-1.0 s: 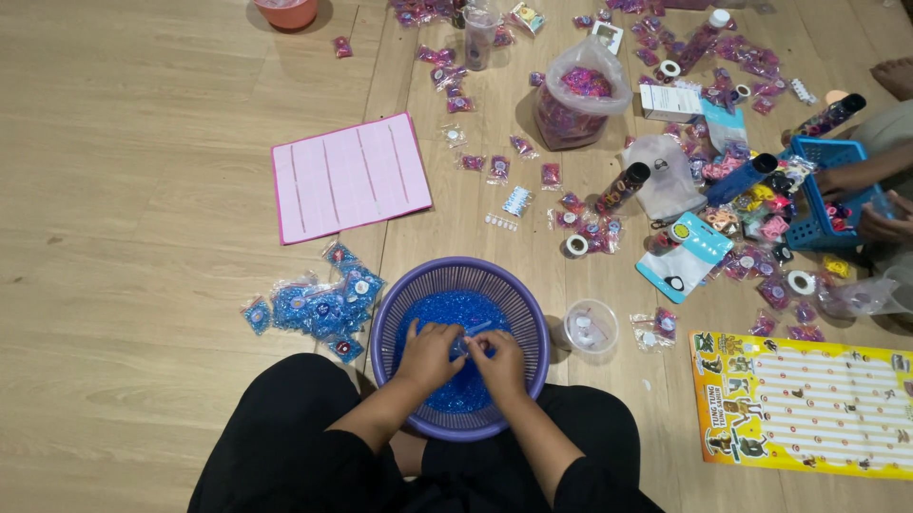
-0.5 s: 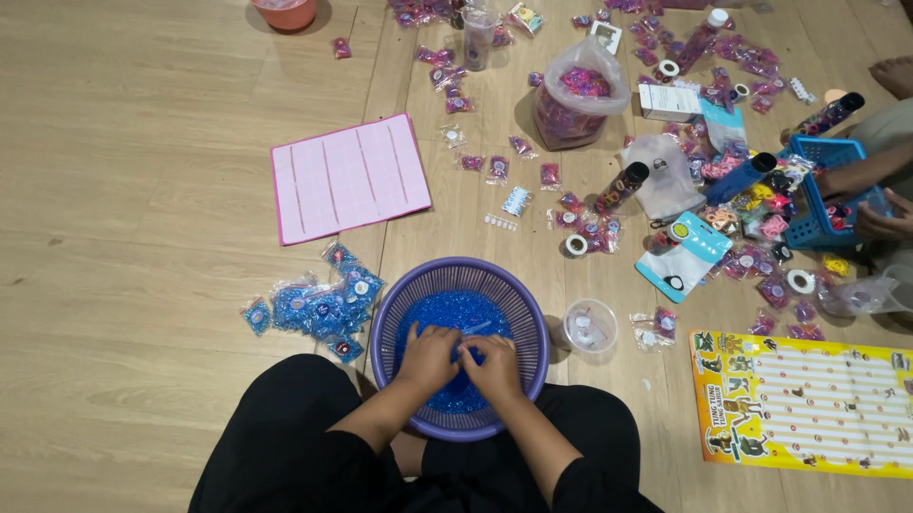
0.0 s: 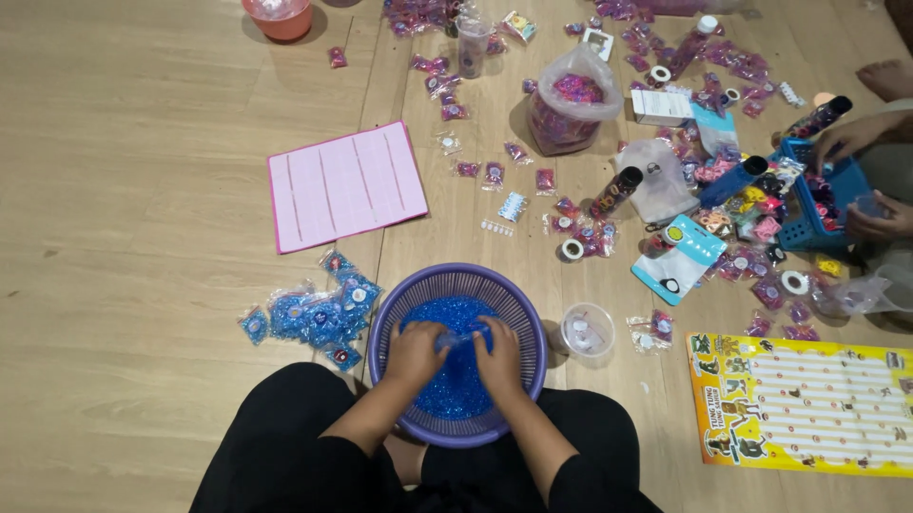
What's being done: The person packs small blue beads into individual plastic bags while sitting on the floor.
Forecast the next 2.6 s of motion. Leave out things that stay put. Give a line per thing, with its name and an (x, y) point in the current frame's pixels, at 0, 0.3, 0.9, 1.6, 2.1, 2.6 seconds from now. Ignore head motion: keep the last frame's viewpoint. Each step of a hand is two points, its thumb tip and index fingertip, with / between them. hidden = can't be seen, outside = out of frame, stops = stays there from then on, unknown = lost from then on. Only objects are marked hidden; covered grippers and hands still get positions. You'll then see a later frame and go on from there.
small clear plastic bag: (444, 343) (439, 342) (438, 337) stops
left hand: (446, 350)/(447, 334) (441, 348)/(441, 331) (441, 345)/(439, 329) (437, 347)/(437, 331) (437, 336)/(432, 320) (441, 338)/(434, 317)
right hand: (478, 334)/(479, 318) (473, 344)/(469, 325) (468, 336)/(470, 328) (475, 345)/(472, 347) (490, 328)/(483, 331) (491, 327)/(485, 321)

